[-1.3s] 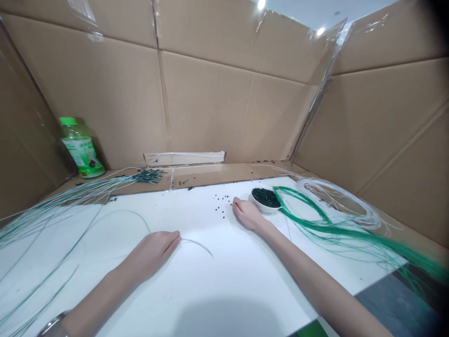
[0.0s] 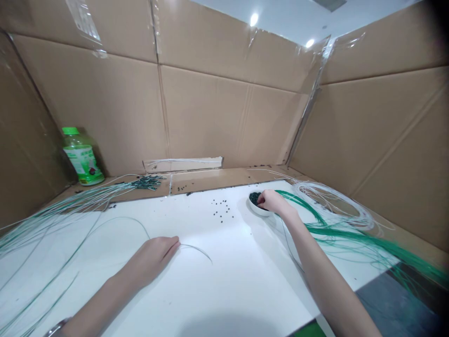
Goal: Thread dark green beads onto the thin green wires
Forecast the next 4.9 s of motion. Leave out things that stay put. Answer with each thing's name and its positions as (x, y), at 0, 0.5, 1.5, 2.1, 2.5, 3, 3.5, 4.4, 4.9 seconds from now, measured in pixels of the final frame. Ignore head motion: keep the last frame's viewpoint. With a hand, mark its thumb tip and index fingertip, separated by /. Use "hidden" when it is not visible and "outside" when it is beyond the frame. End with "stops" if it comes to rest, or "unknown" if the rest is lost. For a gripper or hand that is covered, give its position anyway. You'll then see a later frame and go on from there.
left hand: (180, 241)/(170, 258) (180, 241)/(170, 260) (178, 242)/(171, 259) (165, 227)/(162, 245) (188, 242)/(180, 262) (191, 243)/(197, 242) (196, 251)/(195, 257) (193, 250)/(192, 256) (193, 246)/(191, 252)
right hand: (256, 203)/(257, 201) (248, 196)/(249, 194) (236, 202)/(237, 199) (205, 231)/(200, 228) (209, 220)/(200, 230) (199, 243)/(205, 264) (193, 257)/(205, 274) (191, 259)/(197, 289) (190, 249)/(191, 259)

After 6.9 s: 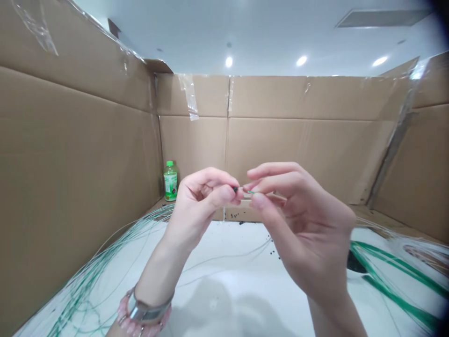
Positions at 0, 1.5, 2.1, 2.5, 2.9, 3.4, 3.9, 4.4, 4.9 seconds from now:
thin green wire strand: (235, 256) (247, 259) (251, 256) (251, 255) (251, 255) (250, 254) (251, 253) (248, 261) (247, 263)
dark green bead: (235, 189) (254, 200) (257, 201) (256, 199) (256, 198) (256, 196) (256, 194) (253, 190) (256, 192)
left hand: (237, 187)/(237, 190) (253, 199)/(254, 198) (258, 200)/(259, 200) (254, 195)/(258, 199) (256, 196)/(256, 197) (260, 199)/(261, 200) (254, 194)/(260, 193) (250, 190)/(255, 189) (254, 193)/(259, 193)
right hand: (256, 201)/(252, 205) (266, 210)/(259, 220) (265, 211)/(262, 219) (265, 211)/(263, 215) (265, 209)/(264, 215) (269, 208)/(265, 218) (267, 205)/(267, 211) (278, 193)/(279, 217) (275, 195)/(280, 224)

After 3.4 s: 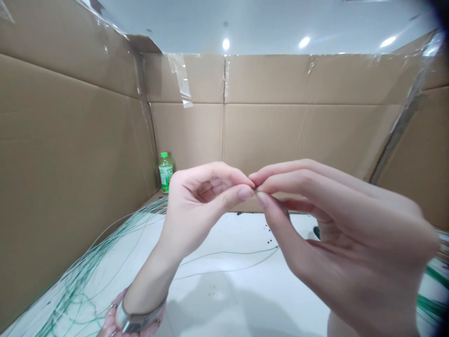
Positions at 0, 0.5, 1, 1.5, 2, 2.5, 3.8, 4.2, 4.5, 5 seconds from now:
thin green wire strand: (242, 252) (243, 251) (239, 260) (239, 261) (242, 264) (235, 247) (256, 257) (281, 261) (290, 264) (259, 262)
dark green bead: (250, 184) (251, 182) (247, 177) (251, 180) (255, 184) (247, 176) hidden hidden hidden hidden
left hand: (255, 187)/(256, 189) (248, 182)/(255, 180) (244, 177)/(249, 176) (249, 181)/(255, 181) (252, 186)/(261, 184) (244, 178)/(248, 179) (251, 175)/(252, 175) unknown
right hand: (266, 198)/(260, 210) (263, 194)/(262, 202) (277, 180)/(277, 209) (273, 183)/(277, 216) (271, 186)/(264, 201) (256, 181)/(248, 189) (262, 181)/(265, 193) (270, 181)/(274, 194) (273, 181)/(278, 197) (267, 180)/(267, 189)

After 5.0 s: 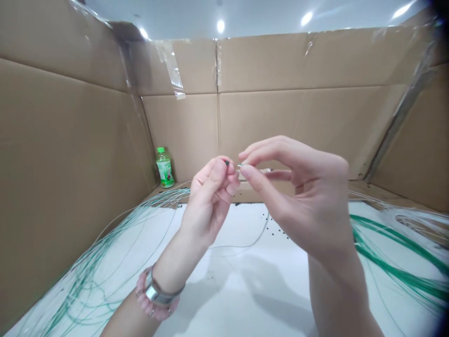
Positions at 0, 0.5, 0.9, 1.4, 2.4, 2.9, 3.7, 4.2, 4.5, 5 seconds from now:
thin green wire strand: (235, 246) (231, 248) (232, 248) (233, 250) (230, 245) (231, 241) (228, 236) (223, 238) (222, 237) (223, 246)
dark green bead: (227, 163) (233, 170) (235, 172) (242, 176) (233, 174) (235, 172) (236, 176) (228, 169) (228, 168) (232, 170)
left hand: (225, 160)/(228, 163) (234, 165)/(235, 170) (236, 168)/(237, 171) (238, 174)/(243, 175) (233, 171)/(237, 173) (232, 168)/(236, 172) (232, 174)/(240, 174) (223, 169)/(234, 171) (223, 168)/(233, 173) (229, 169)/(238, 173)
right hand: (247, 169)/(246, 178) (244, 179)/(240, 182) (248, 180)/(238, 187) (249, 187)/(248, 198) (245, 185)/(241, 189) (247, 184)/(239, 190) (244, 183)/(252, 196) (240, 171)/(240, 184) (245, 167)/(237, 173) (251, 170)/(247, 188)

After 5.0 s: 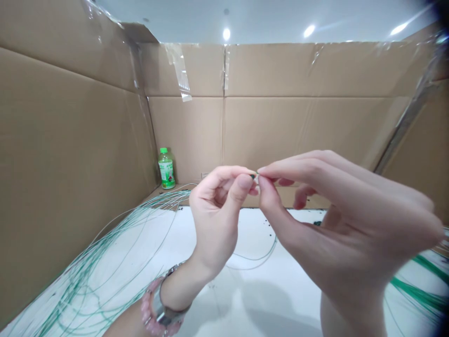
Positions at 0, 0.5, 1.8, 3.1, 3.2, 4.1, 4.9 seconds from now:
thin green wire strand: (247, 258) (247, 262) (248, 256) (251, 248) (256, 251) (293, 253) (300, 258)
dark green bead: hidden hidden hidden hidden hidden (302, 216) (308, 230)
dark green bead: (252, 176) (255, 177) (262, 180) (255, 181) (266, 187) (300, 212) (306, 226)
left hand: (250, 174)/(258, 179) (252, 176)/(259, 180) (260, 177)/(266, 183) (252, 179)/(252, 189) (251, 177)/(251, 185) (269, 181)/(278, 180) unknown
right hand: (274, 176)/(272, 196) (276, 179)/(271, 200) (273, 183)/(278, 193) (262, 187)/(258, 198) (270, 192)/(268, 203) (285, 183)/(286, 200) (278, 198)/(281, 215)

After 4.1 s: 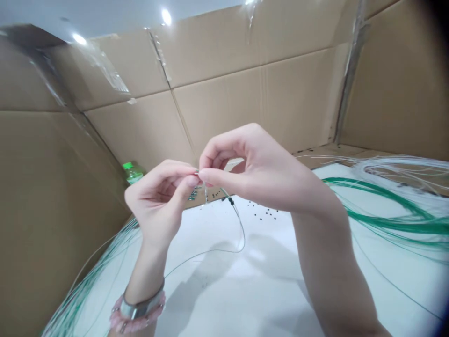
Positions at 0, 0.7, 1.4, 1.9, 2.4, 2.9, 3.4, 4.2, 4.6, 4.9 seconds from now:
thin green wire strand: (221, 250) (227, 254) (247, 250) (215, 266) (167, 276) (132, 298) (142, 293) (142, 288) stops
dark green bead: (232, 203) (238, 217) (246, 205) (231, 203) hidden hidden hidden hidden hidden hidden
dark green bead: (230, 199) (236, 213) (243, 201) (229, 200) hidden hidden hidden hidden hidden hidden
dark green bead: hidden hidden hidden hidden hidden (131, 169) (142, 172) (146, 176) (151, 177) (146, 175)
right hand: (208, 173)/(209, 192) (203, 192)/(207, 211) (213, 173)/(216, 194) (208, 173)/(210, 194) (180, 164)/(179, 174) (167, 186)/(141, 187) (173, 180)/(151, 191) (175, 188)/(148, 193) (171, 182)/(147, 197) (169, 185)/(155, 193)

